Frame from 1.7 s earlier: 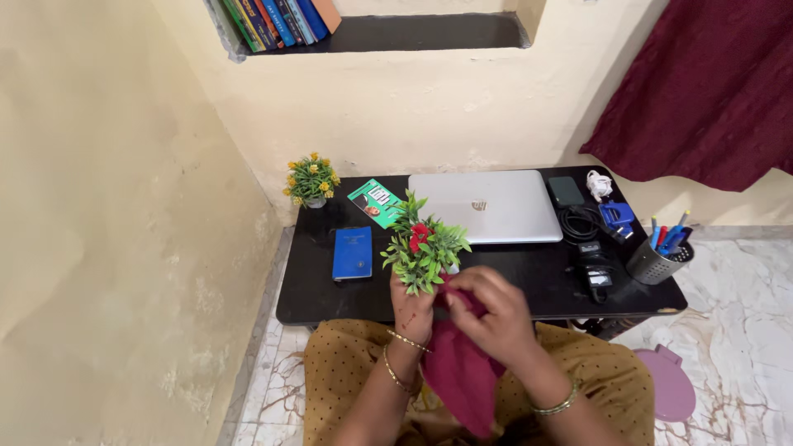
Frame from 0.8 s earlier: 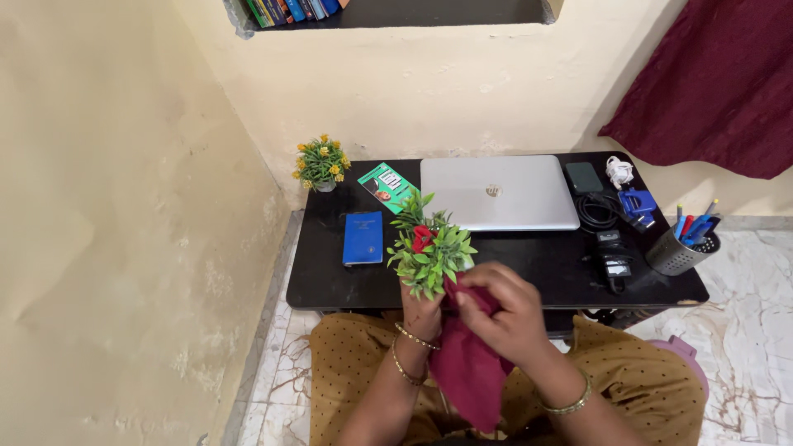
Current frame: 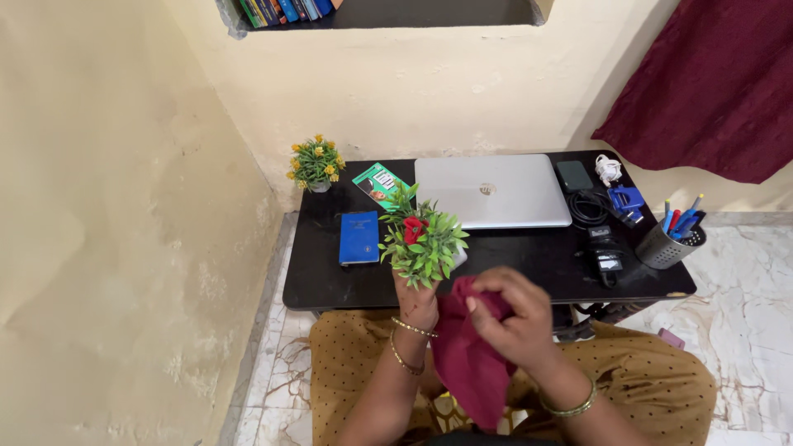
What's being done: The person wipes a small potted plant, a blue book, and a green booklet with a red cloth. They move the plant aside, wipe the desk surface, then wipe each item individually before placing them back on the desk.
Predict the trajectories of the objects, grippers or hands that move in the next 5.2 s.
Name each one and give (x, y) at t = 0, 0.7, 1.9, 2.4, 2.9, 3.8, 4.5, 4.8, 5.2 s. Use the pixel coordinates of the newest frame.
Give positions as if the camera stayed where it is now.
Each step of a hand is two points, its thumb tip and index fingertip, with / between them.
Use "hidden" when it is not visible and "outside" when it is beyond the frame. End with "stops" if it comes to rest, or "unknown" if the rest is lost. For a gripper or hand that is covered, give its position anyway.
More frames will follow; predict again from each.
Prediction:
small potted plant with red flower: (424, 242) (417, 234) (380, 237) (369, 225) (401, 215) (397, 222) (409, 227) (414, 229) (417, 227)
red cloth: (470, 356) (462, 341) (427, 324) (447, 299) (463, 279) (418, 285) (416, 285) (421, 278) (416, 293)
left hand: (445, 266)/(416, 239) (437, 253)/(421, 236) (395, 251)/(372, 228) (385, 245)/(351, 220) (415, 235)/(387, 213) (402, 235)/(384, 219) (407, 237)/(394, 220) (409, 240)/(400, 225) (408, 250)/(403, 226)
right hand: (471, 299)/(477, 287) (451, 283)/(451, 271) (422, 256)/(425, 246) (467, 217)/(468, 212) (493, 234)/(501, 209) (424, 261)/(419, 243) (420, 271)/(409, 253) (436, 248)/(434, 230) (420, 269)/(411, 251)

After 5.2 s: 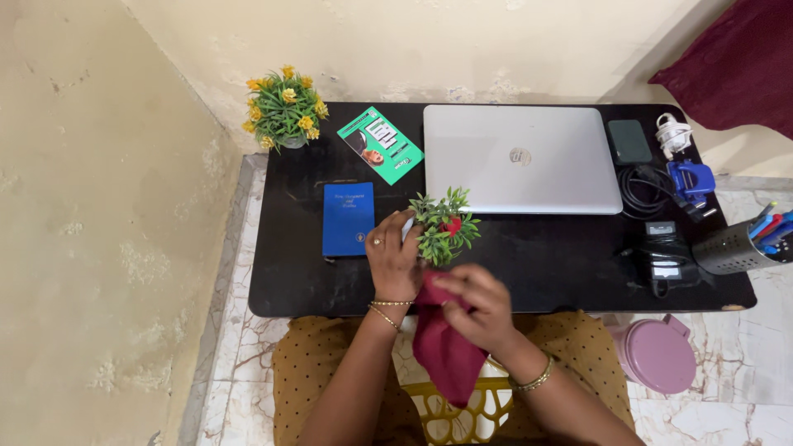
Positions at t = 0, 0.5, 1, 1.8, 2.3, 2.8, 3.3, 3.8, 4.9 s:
small potted plant with red flower: (440, 227) (446, 234) (436, 230) (449, 240) (448, 240) (443, 238) (445, 241) (444, 243) (459, 276)
red cloth: (446, 343) (430, 346) (478, 276) (462, 313) (462, 314) (463, 305) (463, 306) (468, 299) (493, 324)
left hand: (423, 256)/(420, 227) (430, 244)/(429, 230) (426, 242)/(417, 226) (435, 251)/(439, 242) (433, 254)/(436, 242) (422, 251)/(429, 236) (430, 254)/(434, 241) (419, 258)/(429, 241) (434, 281)/(444, 272)
right hand: (448, 301)/(439, 279) (427, 315)/(416, 296) (501, 245)/(514, 229) (464, 253)/(465, 255) (461, 256)/(459, 247) (467, 255)/(466, 244) (462, 260)/(461, 243) (493, 243)/(494, 236) (493, 237)/(490, 237)

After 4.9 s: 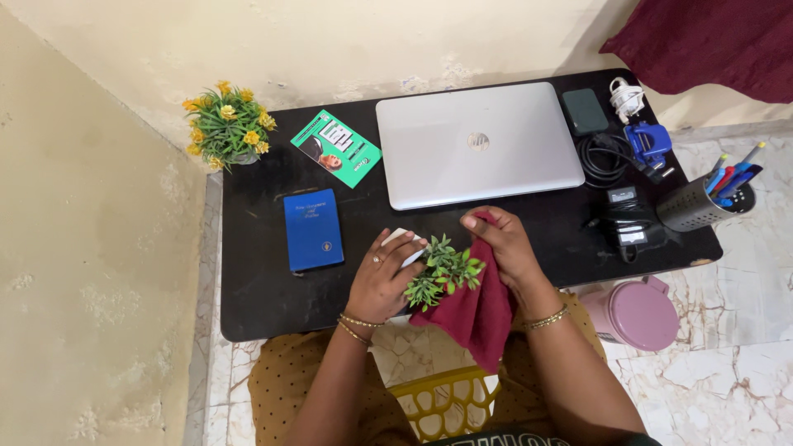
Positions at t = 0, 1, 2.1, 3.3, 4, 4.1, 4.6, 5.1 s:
small potted plant with red flower: (436, 268) (440, 277) (431, 269) (437, 273) (437, 267) (425, 254) (262, 230) (246, 245)
red cloth: (478, 310) (484, 305) (471, 307) (478, 306) (474, 298) (473, 283) (457, 285) (458, 281)
left hand: (412, 276)/(421, 266) (413, 287)/(425, 272) (413, 279)/(414, 270) (415, 282)/(423, 270) (408, 285)/(419, 264) (409, 269)/(408, 248) (281, 243)/(237, 224) (275, 257)/(240, 253)
right hand: (466, 222)/(465, 222) (451, 264)/(449, 256) (470, 219)/(465, 222) (460, 229)/(456, 226) (469, 218)/(469, 217) (480, 208)/(483, 207) (439, 245)/(439, 235) (438, 240)/(441, 228)

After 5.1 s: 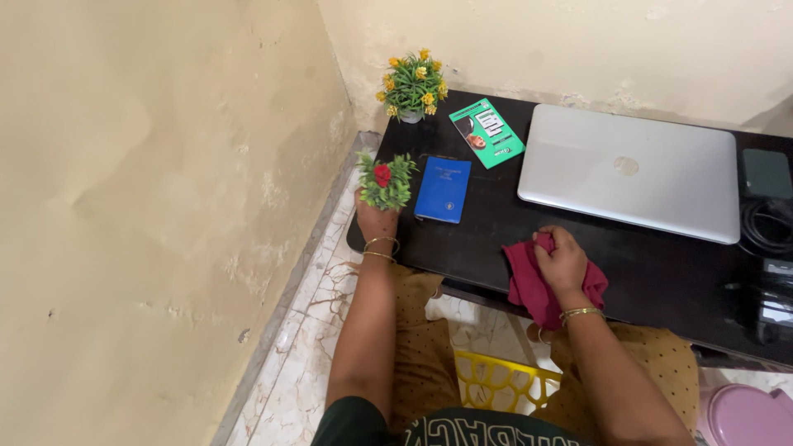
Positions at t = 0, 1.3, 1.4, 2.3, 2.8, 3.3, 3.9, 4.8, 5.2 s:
small potted plant with red flower: (384, 181) (488, 237) (490, 237) (461, 220) (443, 224) (441, 223) (521, 241) (509, 238) (507, 235)
red cloth: (541, 284) (508, 310) (506, 310) (542, 259) (507, 260) (502, 271) (501, 324) (520, 288) (509, 306)
left hand: (401, 199)/(377, 186) (487, 258)/(480, 226) (489, 260)/(483, 228) (448, 228)/(466, 216) (432, 224)/(452, 214) (428, 227)/(444, 213) (502, 264)/(508, 244) (501, 272)/(489, 239) (493, 265)/(491, 245)
right hand: (537, 241)/(544, 232) (510, 245)/(510, 233) (505, 244)/(504, 236) (562, 238)/(595, 223) (481, 275)/(474, 256) (459, 275)/(465, 257) (515, 263)/(517, 246) (491, 269)/(502, 249) (519, 259)/(516, 256)

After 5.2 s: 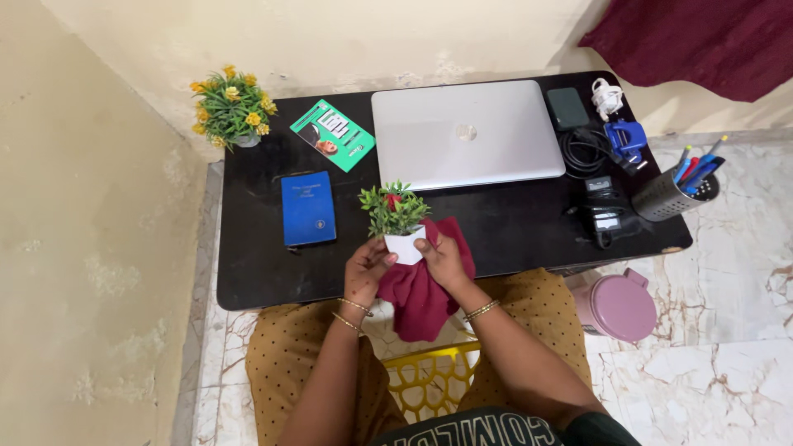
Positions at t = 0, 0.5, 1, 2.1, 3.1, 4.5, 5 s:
small potted plant with red flower: (398, 222) (395, 225) (391, 226) (389, 227) (374, 239) (411, 230) (397, 230)
red cloth: (423, 289) (421, 277) (430, 284) (429, 280) (437, 287) (443, 296) (448, 300)
left hand: (394, 256)/(387, 236) (399, 260)/(391, 241) (400, 258)/(393, 235) (400, 262)/(388, 240) (401, 268)/(398, 254) (391, 259)/(400, 248) (394, 269)/(387, 240)
right hand: (416, 241)/(413, 238) (396, 255)/(398, 234) (417, 238)/(411, 238) (408, 247)/(406, 242) (416, 244)/(404, 245) (400, 273)/(411, 242) (414, 260)/(416, 246)

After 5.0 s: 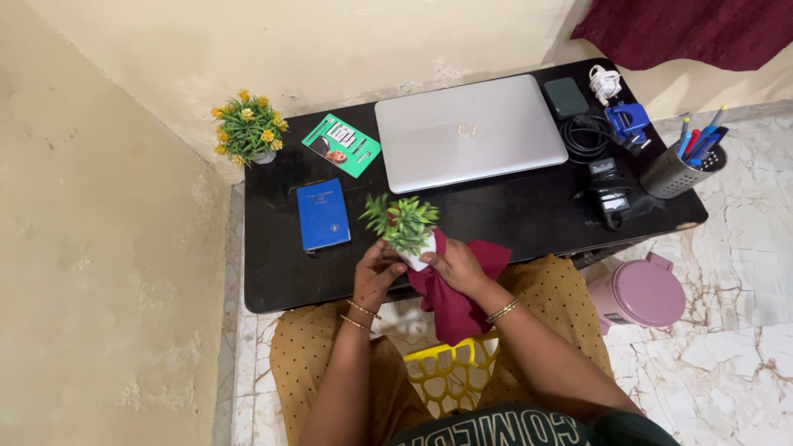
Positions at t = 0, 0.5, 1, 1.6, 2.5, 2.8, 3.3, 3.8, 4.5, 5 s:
small potted plant with red flower: (404, 229) (387, 240) (394, 239) (481, 217) (561, 190) (566, 190) (573, 182) stops
red cloth: (457, 292) (447, 286) (461, 279) (475, 276) (461, 257) (461, 256) (474, 261) (470, 238) (479, 245) (466, 246)
left hand: (404, 267)/(396, 240) (411, 266)/(393, 243) (418, 264)/(403, 244) (478, 236)/(458, 203) (553, 208)/(545, 183) (557, 210)/(545, 184) (508, 229)/(488, 192) (318, 244)/(290, 236) (355, 235)/(303, 220) (370, 227)/(311, 224)
right hand: (421, 255)/(423, 242) (409, 260)/(410, 229) (439, 241)/(442, 235) (428, 232)/(438, 225) (433, 230)/(440, 228) (434, 228)/(441, 225) (433, 229)/(436, 225) (474, 197)/(503, 178) (446, 237)/(487, 205) (433, 238)/(465, 205)

